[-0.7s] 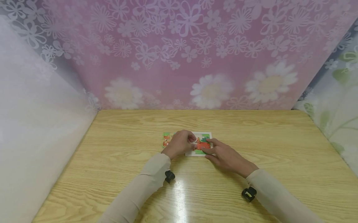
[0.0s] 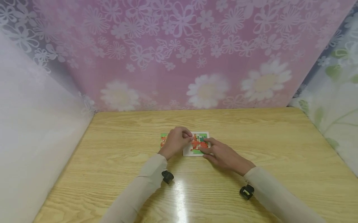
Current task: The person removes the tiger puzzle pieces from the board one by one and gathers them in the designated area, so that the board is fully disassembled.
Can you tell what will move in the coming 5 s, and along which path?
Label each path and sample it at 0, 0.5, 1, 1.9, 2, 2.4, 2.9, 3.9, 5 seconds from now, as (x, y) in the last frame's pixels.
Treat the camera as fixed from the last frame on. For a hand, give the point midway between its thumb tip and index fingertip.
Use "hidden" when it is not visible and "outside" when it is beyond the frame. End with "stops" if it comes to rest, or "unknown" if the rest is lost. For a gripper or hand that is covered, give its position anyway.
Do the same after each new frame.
orange tiger-body puzzle piece: (195, 140) (185, 139) (177, 143) (176, 146) (176, 146) (175, 146) (176, 146) hidden hidden
left hand: (197, 138) (186, 138) (179, 140) (177, 143) (178, 143) (177, 143) (178, 144) (194, 148) (196, 149)

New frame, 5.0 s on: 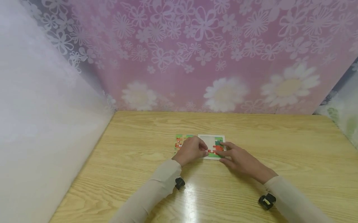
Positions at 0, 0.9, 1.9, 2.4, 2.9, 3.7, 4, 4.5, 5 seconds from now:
green and orange edge puzzle piece: (211, 154) (213, 154) (212, 154) (207, 151) (195, 151) (189, 157) stops
left hand: (211, 152) (212, 153) (212, 150) (208, 147) (196, 148) (189, 153) (190, 154) (190, 154) (201, 149)

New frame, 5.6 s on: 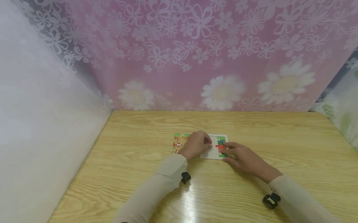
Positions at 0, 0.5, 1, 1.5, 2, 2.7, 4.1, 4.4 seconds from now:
green and teal corner puzzle piece: (221, 140) (221, 140) (222, 140) (222, 140) (222, 140) (222, 140) (220, 137) (213, 135)
left hand: (215, 145) (221, 143) (222, 142) (223, 142) (222, 142) (222, 143) (222, 139) (215, 137)

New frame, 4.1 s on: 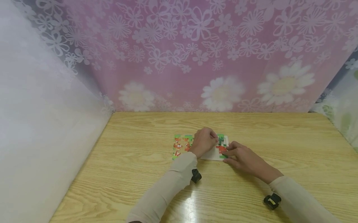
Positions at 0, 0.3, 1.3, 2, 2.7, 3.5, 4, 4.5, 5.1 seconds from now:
green and teal corner puzzle piece: (220, 138) (213, 136) (199, 139) stops
orange and dark green puzzle piece: (222, 149) (222, 149) (222, 149) (222, 149) (222, 149) (228, 147) (228, 147) (228, 147) (214, 143)
left hand: (222, 139) (215, 138) (202, 140) (202, 140) (223, 145) (226, 146) (227, 146) (226, 145) (214, 141)

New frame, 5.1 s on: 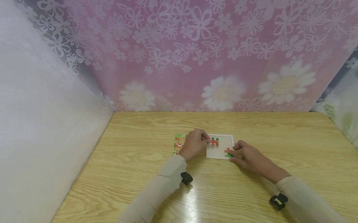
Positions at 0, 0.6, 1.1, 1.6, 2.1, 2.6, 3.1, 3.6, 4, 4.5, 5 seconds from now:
orange and dark green puzzle piece: (214, 142) (201, 144) (199, 147) (200, 148) (199, 148) (199, 148) (199, 148) (199, 148) (199, 148) (199, 148) hidden
orange and green corner puzzle piece: (229, 153) (229, 153) (229, 153) (229, 153) (229, 153) (229, 153) (229, 153) (229, 152) (230, 152) (229, 152) (206, 151)
left hand: (215, 141) (202, 143) (199, 146) (199, 146) (207, 145) (225, 150) (230, 152) (230, 152) (230, 151) (229, 149) (209, 148)

